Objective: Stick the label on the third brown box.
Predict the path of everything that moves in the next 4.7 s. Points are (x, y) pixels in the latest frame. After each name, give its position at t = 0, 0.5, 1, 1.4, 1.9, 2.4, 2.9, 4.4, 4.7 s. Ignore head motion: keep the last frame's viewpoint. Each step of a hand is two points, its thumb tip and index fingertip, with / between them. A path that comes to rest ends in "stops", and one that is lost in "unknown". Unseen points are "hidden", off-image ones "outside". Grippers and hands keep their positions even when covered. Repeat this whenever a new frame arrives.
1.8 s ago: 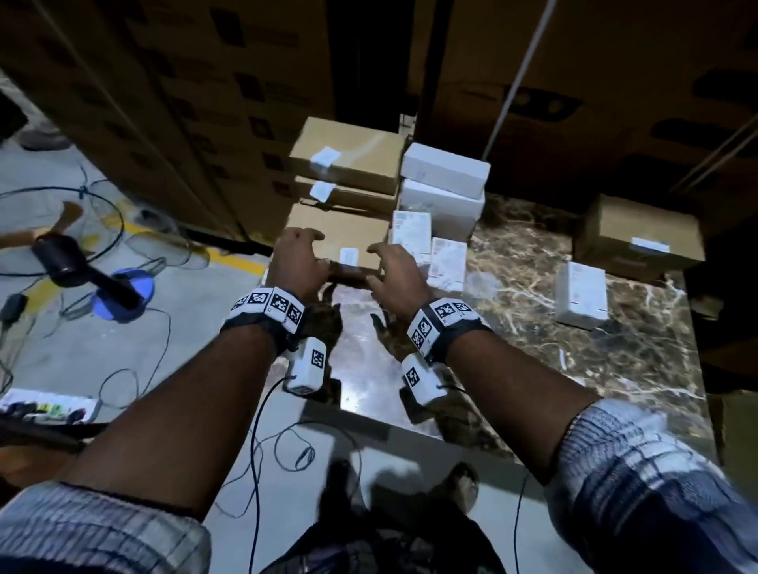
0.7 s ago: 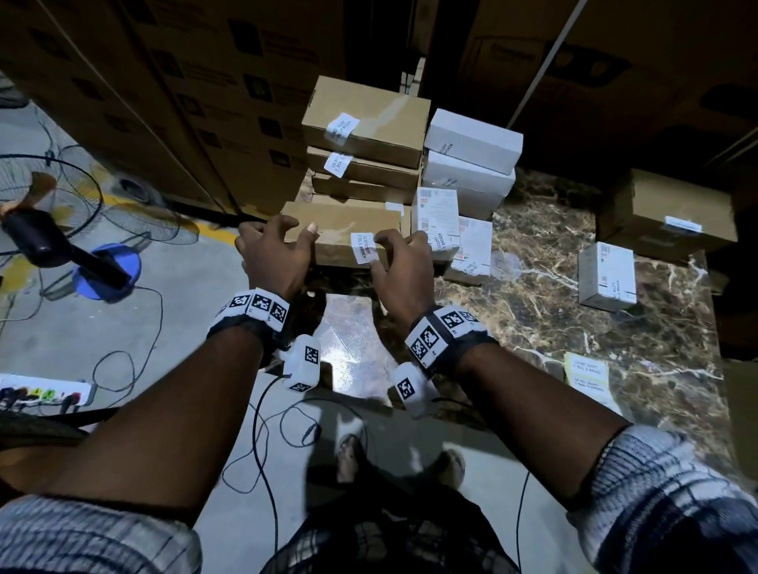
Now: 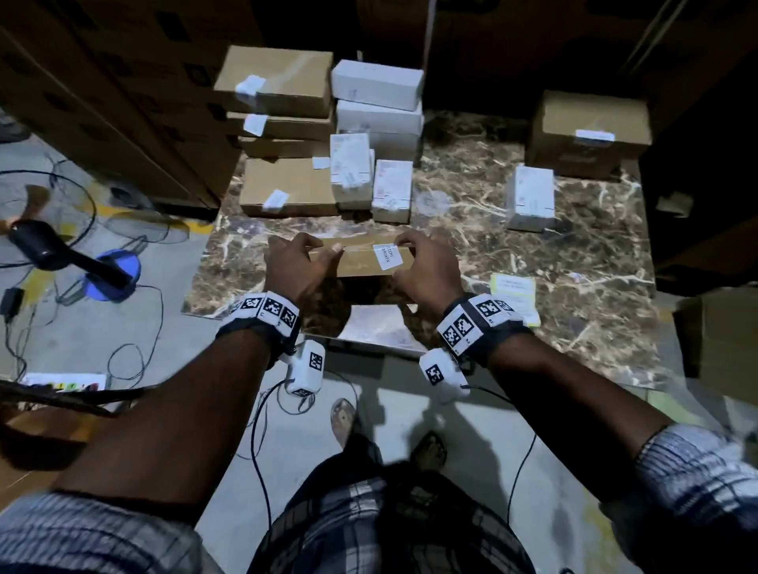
flat brown cardboard box: (353, 253) (424, 273) (429, 281) (418, 265) (418, 267) (420, 267) (421, 265) (419, 268) (418, 273)
white printed seal label: (387, 256) (387, 256) (387, 256) (387, 256) (387, 256) (387, 256) (444, 293) stops
left hand: (337, 245)/(323, 253) (420, 265)/(398, 260) (441, 298)/(442, 273) (425, 284)/(428, 281) (421, 294)/(428, 281) (424, 302)/(428, 280) (421, 301)/(427, 281) (426, 297)/(428, 286) (432, 296)/(429, 289)
right hand: (401, 275)/(394, 246) (475, 293)/(474, 267) (466, 310)/(469, 288) (466, 310)/(462, 288) (443, 303)/(454, 287) (438, 303)/(453, 288) (440, 297)/(451, 294) (447, 282)/(452, 282) (450, 292)/(446, 290)

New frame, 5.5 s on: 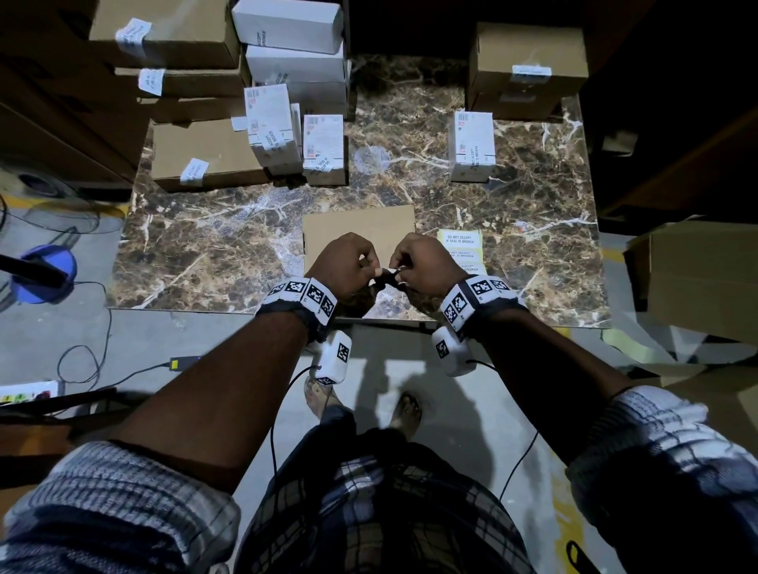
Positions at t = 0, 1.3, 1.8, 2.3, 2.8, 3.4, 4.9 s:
white printed seal label: (386, 273) (368, 300) (357, 285) (353, 273) (352, 270) (351, 269) (348, 266)
left hand: (378, 271)/(373, 271) (347, 284)/(345, 291) (343, 272)/(341, 281) (343, 269)/(340, 276) (335, 262)/(336, 272) (336, 265)/(335, 258) (344, 257)/(334, 256)
right hand: (404, 276)/(395, 271) (379, 279)/(381, 278) (375, 267)/(378, 272) (375, 266)/(381, 264) (374, 266)/(379, 263) (373, 262)/(386, 257) (369, 262)/(388, 251)

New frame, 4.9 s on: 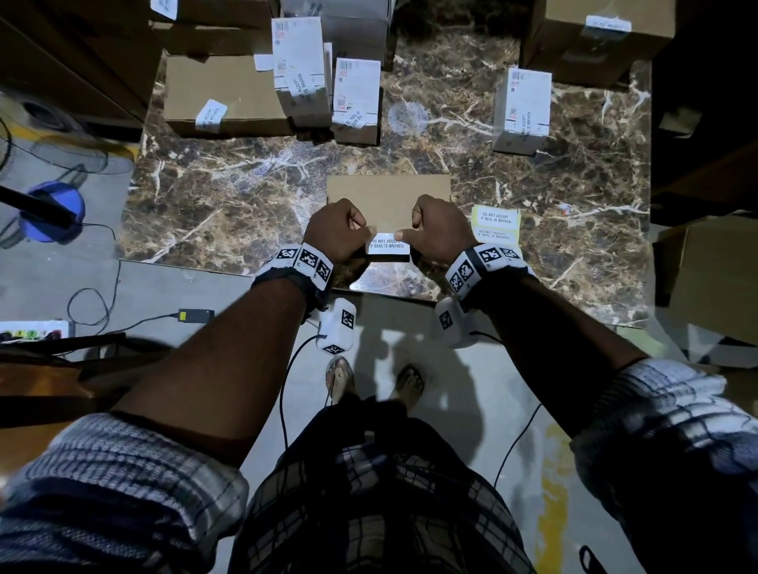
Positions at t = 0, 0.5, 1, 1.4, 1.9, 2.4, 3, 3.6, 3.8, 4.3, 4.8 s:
white printed seal label: (388, 245) (392, 250) (389, 251) (389, 253) (390, 251) (389, 248) (397, 244) (397, 244) (397, 244) (376, 207) (375, 199)
left hand: (370, 227)/(359, 225) (362, 235)/(377, 235) (372, 236)/(369, 234) (370, 233)/(364, 227) (367, 234)/(364, 224) (370, 234)/(366, 227) (360, 239)/(339, 204) (371, 198)/(349, 219) (365, 196)/(357, 203) (362, 195)/(358, 197) (362, 189)/(357, 198)
right hand: (396, 235)/(418, 225) (408, 237)/(389, 235) (399, 241)/(389, 240) (409, 236)/(392, 236) (392, 239)/(403, 229) (387, 237)/(412, 222) (411, 243)/(430, 201) (422, 220)/(430, 199) (421, 211)/(427, 195) (386, 185)/(390, 195) (386, 187)/(387, 188)

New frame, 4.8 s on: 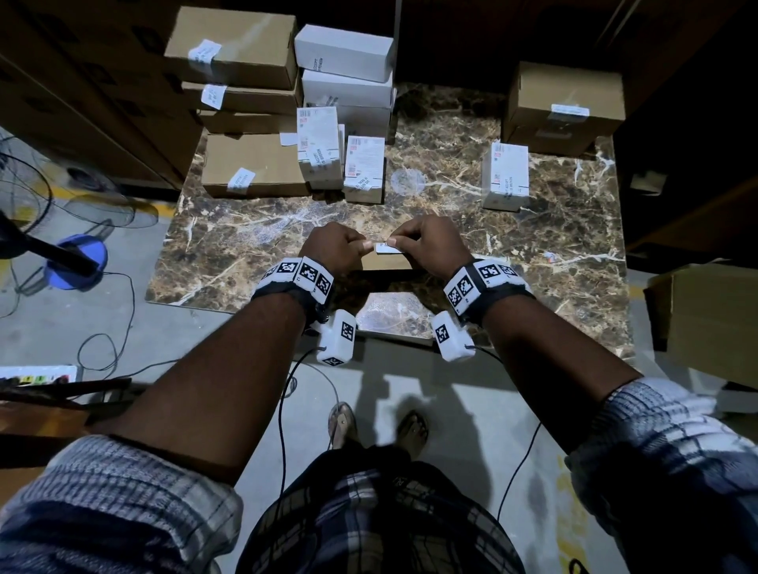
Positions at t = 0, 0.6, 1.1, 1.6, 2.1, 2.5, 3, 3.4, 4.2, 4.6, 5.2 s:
flat brown cardboard box: (385, 258) (392, 255) (388, 254) (386, 250) (398, 247) (391, 246) (392, 246) (397, 244) (394, 242) (397, 234) (479, 132)
white printed seal label: (386, 247) (394, 246) (389, 243) (388, 240) (402, 236) (389, 236) (388, 238) (391, 234) (574, 93) stops
left hand: (370, 241)/(365, 248) (386, 233)/(374, 248) (376, 239)/(371, 231) (374, 237)/(370, 231) (396, 229)/(378, 237) (379, 235)/(381, 227) (377, 236)/(383, 225) (379, 231)/(385, 221) (375, 234)/(385, 212) (374, 219)/(359, 223) (439, 144)/(437, 114)
right hand: (390, 239)/(391, 240) (402, 241)/(395, 240) (391, 239)/(397, 243) (391, 236)/(393, 238) (408, 235)/(411, 237) (394, 232)/(406, 238) (403, 233)/(402, 236) (405, 234)/(402, 231) (414, 229)/(413, 228) (430, 226)/(431, 222) (508, 168)/(528, 137)

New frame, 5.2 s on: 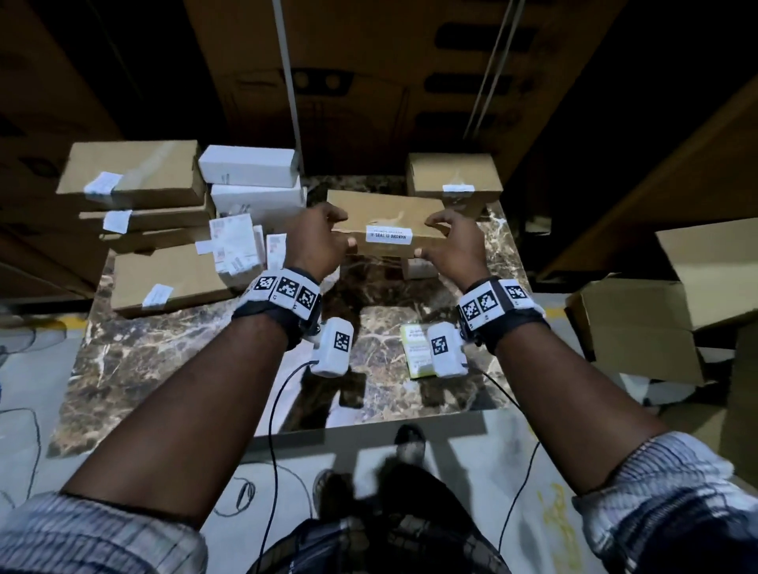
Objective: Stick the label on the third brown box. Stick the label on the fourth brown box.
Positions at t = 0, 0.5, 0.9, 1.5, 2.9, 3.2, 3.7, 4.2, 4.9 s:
flat brown cardboard box: (386, 220) (435, 182) (445, 173) (452, 171) (464, 159) stops
flat brown cardboard box: (169, 278) (169, 278) (169, 278) (169, 278) (170, 272) (159, 290) (159, 324) (264, 343) (343, 330)
white printed seal label: (158, 296) (158, 296) (158, 296) (158, 296) (158, 296) (158, 296) (158, 296) (158, 296) (330, 327)
left hand: (351, 243)/(343, 217) (419, 192)/(414, 174) (436, 180)/(432, 166) (414, 190)/(413, 170) (150, 316)/(135, 295) (136, 323)/(119, 309) (100, 321)/(104, 321) (230, 328)/(233, 334) (327, 336)/(319, 332)
right hand: (416, 252)/(426, 224) (477, 202)/(479, 177) (495, 185)/(491, 167) (474, 175)/(473, 155) (189, 316)/(198, 287) (190, 322)/(186, 295) (199, 341)/(184, 316) (298, 360)/(292, 323) (367, 352)/(370, 324)

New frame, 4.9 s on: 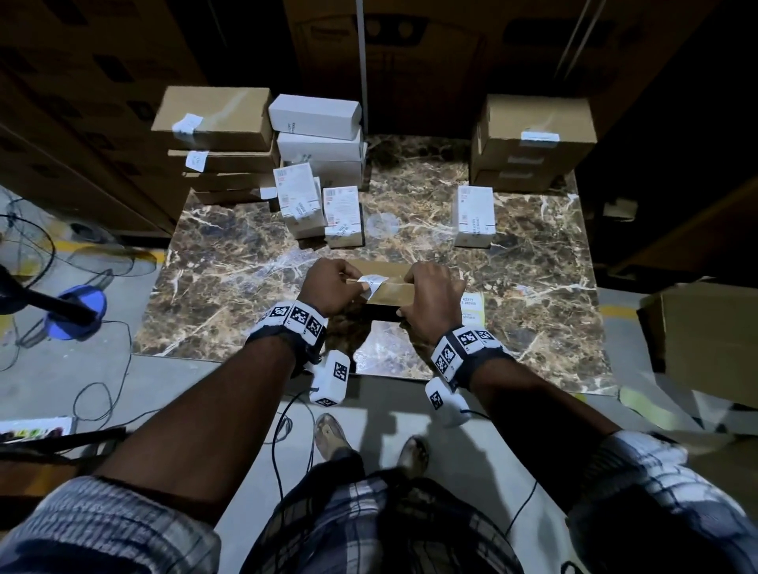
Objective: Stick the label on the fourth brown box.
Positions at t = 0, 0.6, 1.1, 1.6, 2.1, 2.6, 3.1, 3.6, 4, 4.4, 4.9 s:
white printed seal label: (372, 284) (372, 273) (376, 291) (374, 308) (385, 313) (387, 313) (387, 312) (387, 313) (383, 313) (387, 313) (390, 313)
left hand: (365, 286)/(359, 282) (364, 272)/(362, 277) (365, 289)/(362, 291) (362, 304)/(367, 301) (364, 308)/(366, 306) (364, 305)/(365, 310) (364, 302)/(364, 306) (368, 306)/(367, 305) (370, 305)/(356, 297) (365, 308)/(354, 295) (375, 303)/(356, 296)
right hand: (402, 309)/(408, 282) (401, 299)/(407, 270) (405, 318)/(404, 292) (395, 311)/(394, 301) (399, 307)/(400, 310) (400, 307)/(401, 314) (404, 305)/(401, 310) (406, 306)/(401, 311) (374, 304)/(406, 301) (397, 304)/(416, 298) (401, 308)/(414, 300)

